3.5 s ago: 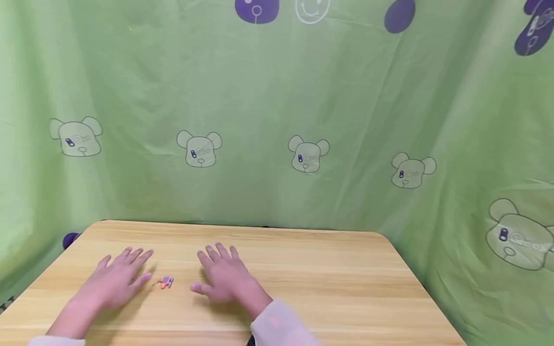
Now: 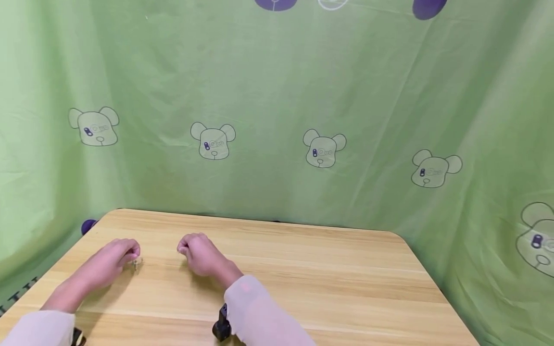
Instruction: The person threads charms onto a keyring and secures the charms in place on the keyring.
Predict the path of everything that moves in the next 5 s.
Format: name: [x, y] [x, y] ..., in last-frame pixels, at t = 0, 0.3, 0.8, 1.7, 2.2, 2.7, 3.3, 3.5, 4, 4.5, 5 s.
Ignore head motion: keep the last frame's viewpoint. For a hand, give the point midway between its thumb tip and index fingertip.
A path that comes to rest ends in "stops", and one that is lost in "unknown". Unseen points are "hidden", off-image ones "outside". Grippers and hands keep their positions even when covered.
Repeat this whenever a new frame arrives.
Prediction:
metal key on a keyring: [135, 263] [144, 260] [170, 247] [220, 246] [241, 245] [257, 251] stops
left hand: [153, 256] [160, 248] [184, 237] [234, 233] [255, 233] [271, 237] stops
right hand: [195, 250] [196, 243] [209, 234] [242, 229] [267, 230] [282, 235] [282, 235] [281, 237] [278, 238] stops

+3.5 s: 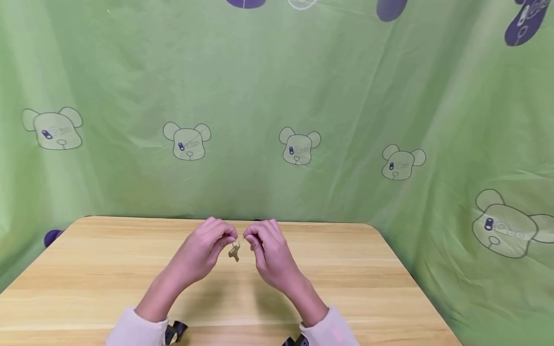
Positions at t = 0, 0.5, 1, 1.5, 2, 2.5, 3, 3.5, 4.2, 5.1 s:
metal key on a keyring: [235, 251] [235, 252] [235, 253] [233, 252] [230, 250] [230, 247] [232, 246] [231, 245] [235, 240] [234, 240]

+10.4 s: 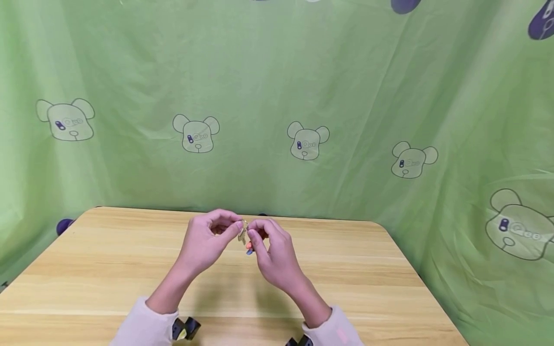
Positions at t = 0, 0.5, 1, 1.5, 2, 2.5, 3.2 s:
metal key on a keyring: [242, 235] [242, 237] [242, 240] [239, 255] [238, 279] [241, 287] [240, 292]
small orange and blue charm: hidden [250, 249] [250, 254] [253, 269] [255, 293] [256, 301] [257, 306]

